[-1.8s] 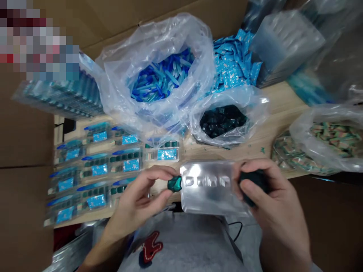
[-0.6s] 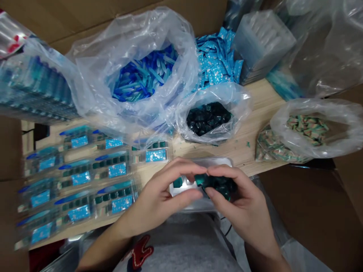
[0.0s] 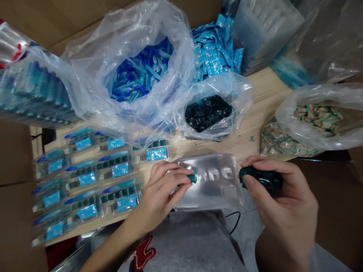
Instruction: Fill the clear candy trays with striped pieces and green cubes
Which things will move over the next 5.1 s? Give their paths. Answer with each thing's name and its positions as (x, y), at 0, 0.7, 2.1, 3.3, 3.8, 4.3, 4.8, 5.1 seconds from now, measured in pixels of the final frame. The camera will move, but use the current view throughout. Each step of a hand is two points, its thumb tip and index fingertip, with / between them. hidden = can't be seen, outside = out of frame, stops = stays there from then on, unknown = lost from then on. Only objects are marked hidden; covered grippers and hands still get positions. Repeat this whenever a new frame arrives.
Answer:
clear plastic candy tray: (208, 182) (206, 181) (206, 175) (210, 182) (210, 184) (208, 179) (214, 184) (213, 184)
handful of green cubes: (262, 181) (252, 180) (240, 194) (262, 184) (250, 190) (247, 196) (277, 192) (265, 188)
green cube: hidden hidden (213, 193) (203, 179) (205, 180) stops
green cube: hidden hidden hidden hidden hidden (224, 185) (220, 202) (220, 208)
left hand: (186, 184)/(190, 184) (182, 182)/(189, 181) (213, 201)/(218, 183) (213, 187)/(203, 176) (207, 185)/(215, 173) (218, 192)/(229, 184) (211, 183)/(220, 179) (217, 213)/(218, 202)
right hand: (243, 173)/(252, 165) (236, 175)/(240, 168) (209, 194)/(219, 187) (242, 174)/(246, 166) (231, 182)/(237, 165) (223, 190)/(219, 166) (259, 177)/(261, 163) (247, 175)/(245, 167)

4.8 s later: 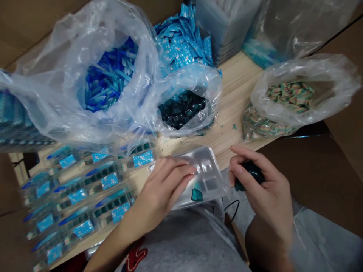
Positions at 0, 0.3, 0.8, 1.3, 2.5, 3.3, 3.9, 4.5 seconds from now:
clear plastic candy tray: (190, 178) (190, 178) (185, 179) (188, 179) (177, 177) (177, 177) (177, 177) (177, 182)
handful of green cubes: (248, 175) (239, 173) (229, 200) (241, 179) (205, 187) (216, 197) (216, 204) hidden
green cube: (197, 195) (200, 201) (197, 184) (191, 164) hidden hidden (190, 171) (190, 171)
green cube: hidden hidden hidden hidden hidden (191, 188) (192, 189) (216, 170)
left hand: (188, 178)/(196, 173) (197, 206)/(199, 195) (188, 185)/(197, 191) (189, 168)/(195, 169) (189, 183)/(192, 188) (183, 194)/(187, 184) (181, 200)/(189, 200) (162, 187)/(171, 181)
right hand: (233, 163)/(231, 149) (223, 163)/(219, 156) (203, 197)/(202, 188) (219, 169)/(215, 166) (194, 189)/(189, 144) (192, 199)/(185, 174) (196, 196)/(185, 178) (219, 176)/(206, 162)

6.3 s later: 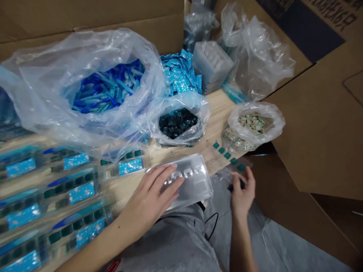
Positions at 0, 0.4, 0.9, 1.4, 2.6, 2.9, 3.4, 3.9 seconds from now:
clear plastic candy tray: (228, 166) (218, 160) (212, 155) stops
handful of green cubes: (238, 184) (234, 185) (184, 185) (167, 188) (206, 176) (204, 175) (175, 177) (172, 183)
green cube: (216, 145) (205, 145) stops
green cube: (222, 150) (209, 151) stops
green cube: (227, 156) (212, 157) stops
green cube: (234, 161) (216, 163) stops
green cube: (240, 167) (220, 169) (216, 167) stops
left hand: (177, 188)/(182, 178) (176, 180)/(190, 174) (170, 197)/(179, 182) (150, 190)/(158, 184) (142, 177)/(149, 179) (138, 179)/(146, 177) (161, 182)/(167, 169) (162, 184)/(166, 177)
right hand: (236, 174)/(246, 166) (231, 174)/(232, 165) (173, 200)/(179, 154) (162, 194)/(151, 163) (197, 174)/(192, 168) (193, 175)/(188, 169) (172, 187)/(170, 144) (171, 198)/(169, 153)

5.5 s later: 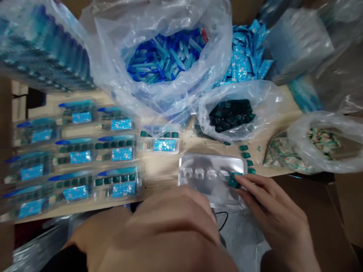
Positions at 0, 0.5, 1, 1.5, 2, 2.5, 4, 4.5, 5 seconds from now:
green cube: (234, 180) (226, 177) stops
green cube: hidden hidden (240, 187) (219, 206) (216, 182) (213, 181) (212, 173) (214, 175) (214, 175)
right hand: (241, 190)/(233, 175) (234, 186)/(220, 173) (248, 196)/(254, 168) (226, 213)/(226, 203) (229, 187)/(223, 181) (221, 185)/(217, 178) (216, 183)/(211, 185) (218, 119)/(212, 111) (224, 121)/(218, 118)

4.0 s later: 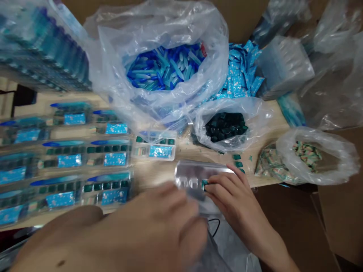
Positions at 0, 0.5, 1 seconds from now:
right hand: (208, 194)/(204, 196) (213, 130)/(208, 122) (218, 132)/(213, 129)

